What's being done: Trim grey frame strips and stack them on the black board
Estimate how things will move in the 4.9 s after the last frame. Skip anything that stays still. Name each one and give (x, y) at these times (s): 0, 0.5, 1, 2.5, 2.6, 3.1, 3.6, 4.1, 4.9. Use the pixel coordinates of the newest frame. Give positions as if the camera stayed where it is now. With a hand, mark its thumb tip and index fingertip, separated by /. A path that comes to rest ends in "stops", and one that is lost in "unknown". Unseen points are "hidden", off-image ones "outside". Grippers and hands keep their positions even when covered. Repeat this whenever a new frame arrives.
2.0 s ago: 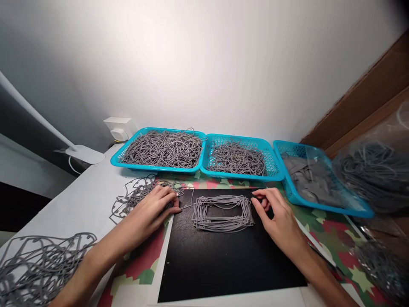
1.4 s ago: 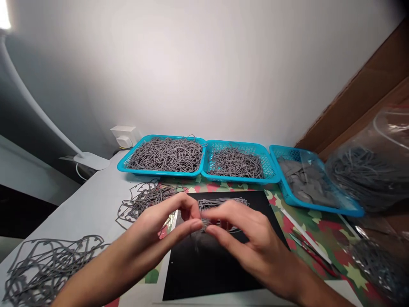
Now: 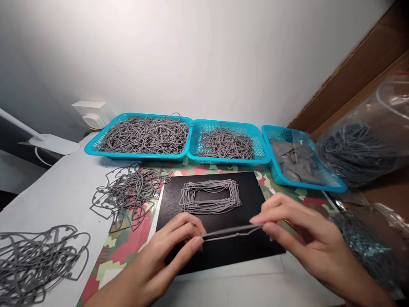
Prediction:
grey frame strip: (231, 232) (212, 255) (213, 252) hidden hidden hidden hidden hidden hidden
grey frame strip: hidden hidden hidden hidden hidden hidden (153, 191) (196, 242) (208, 262)
left hand: (196, 241)/(203, 255) (176, 250)/(178, 239) (177, 242)/(177, 242) (147, 205)/(139, 204) (142, 210)/(138, 210) (140, 207)/(140, 211) (131, 145)/(133, 164) (157, 219)/(157, 232) (175, 266)/(171, 274)
right hand: (259, 226)/(249, 229) (240, 242)/(235, 241) (237, 231)/(235, 239) (248, 185)/(248, 184) (245, 187)/(246, 185) (244, 188)/(245, 186) (237, 205)/(236, 182) (224, 232)/(223, 238) (229, 232)/(232, 240)

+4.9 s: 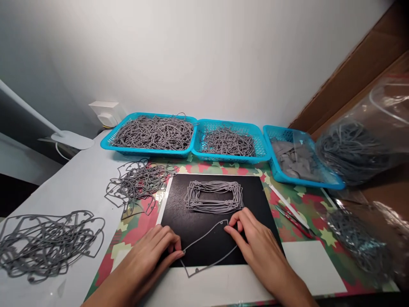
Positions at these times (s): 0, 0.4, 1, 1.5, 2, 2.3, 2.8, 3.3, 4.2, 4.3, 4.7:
grey frame strip: (210, 248) (208, 233) (215, 193) hidden hidden hidden hidden hidden hidden hidden hidden
grey frame strip: hidden hidden hidden hidden (126, 167) (189, 207) (210, 239) (211, 243) (212, 194) hidden hidden
left hand: (180, 250)/(176, 258) (177, 226)/(178, 227) (192, 181)/(192, 183) (156, 188)/(153, 190) (119, 145)/(125, 151) (182, 168)/(179, 184) (173, 251)/(182, 256) (186, 223)/(189, 225) (184, 181)/(181, 182) (168, 181)/(163, 180) (154, 181)/(152, 185)
right hand: (230, 222)/(232, 231) (239, 215)/(233, 219) (237, 183)/(237, 186) (246, 184)/(247, 184) (248, 182)/(247, 182) (203, 229)/(205, 191) (236, 263)/(228, 253) (242, 233)/(241, 243) (240, 181)/(237, 181) (247, 179)/(245, 178) (245, 181)/(242, 180)

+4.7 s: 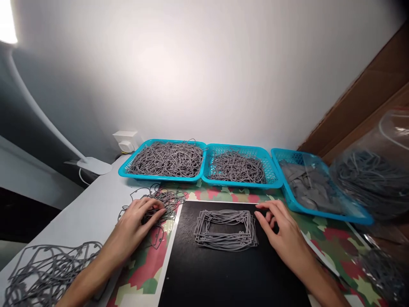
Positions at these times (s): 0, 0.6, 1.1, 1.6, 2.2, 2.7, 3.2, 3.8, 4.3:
grey frame strip: hidden (162, 235) (225, 267) outside outside (237, 286) (231, 259) (224, 226) hidden
left hand: (166, 209)/(163, 212) (173, 209)/(167, 208) (195, 272)/(198, 279) (195, 295)/(195, 281) (213, 267)/(214, 281) (222, 264)/(230, 255) (208, 246)/(206, 256) (206, 210)/(200, 218) (174, 227)/(166, 224)
right hand: (258, 211)/(255, 209) (245, 244)/(240, 220) (259, 277)/(242, 270) (256, 279)/(255, 278) outside (276, 290)/(259, 287) (258, 236)/(255, 228) (245, 212)/(245, 212) (265, 206)/(262, 209)

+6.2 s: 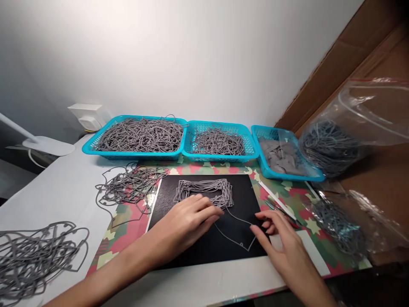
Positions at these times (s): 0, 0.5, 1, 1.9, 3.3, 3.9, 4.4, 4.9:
grey frame strip: (235, 229) (243, 229) (214, 212) (207, 202) (209, 228) (211, 229) (204, 197) hidden
small metal thread snips: (284, 215) (284, 215) (284, 215) (284, 215) (284, 215) (284, 215) (284, 215) (279, 208)
left hand: (215, 218)/(221, 218) (229, 218)/(229, 223) (186, 196)/(187, 199) (183, 191)/(185, 196) (187, 218)/(185, 227) (187, 221)/(184, 226) (184, 190)/(177, 196) (127, 192)/(127, 192)
right hand: (259, 225)/(257, 223) (260, 229)/(258, 229) (235, 197)/(236, 205) (227, 186)/(229, 193) (229, 206)/(231, 213) (230, 210)/(230, 216) (222, 186)/(224, 193) unknown

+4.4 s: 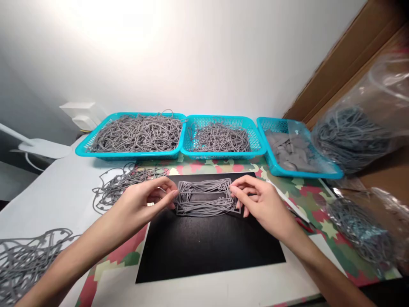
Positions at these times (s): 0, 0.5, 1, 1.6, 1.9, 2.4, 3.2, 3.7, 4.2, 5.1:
grey frame strip: hidden hidden hidden (149, 225) (136, 266) (196, 265) (206, 235) (206, 234) (205, 234) (203, 194)
small metal thread snips: (303, 223) (293, 213) (284, 204) (209, 225) (232, 233) (257, 256) (256, 228) (252, 225) (253, 225) (241, 185)
left hand: (182, 194)/(176, 200) (123, 196)/(125, 194) (132, 195)/(137, 197) (148, 202)/(151, 203) (159, 223)/(160, 228) (172, 232)/(173, 244) (176, 227)/(180, 225) (176, 227)/(175, 224) (176, 228)/(176, 227) (169, 181)/(170, 179)

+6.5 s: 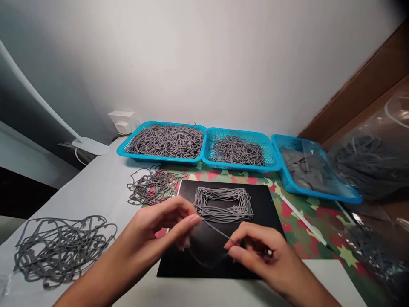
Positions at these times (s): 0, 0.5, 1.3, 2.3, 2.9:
grey frame strip: (210, 241) (215, 258) (215, 252) (226, 203) hidden
small metal thread snips: (261, 250) (259, 237) (262, 245) (257, 202) (250, 205)
left hand: (199, 219)/(193, 231) (193, 244)/(187, 254) (190, 233)/(187, 244) (213, 200)/(214, 200) (223, 213)/(221, 209)
right hand: (225, 249)/(226, 256) (234, 233)/(229, 233) (252, 239)/(253, 250) (242, 196)/(240, 198) (241, 200)/(239, 203)

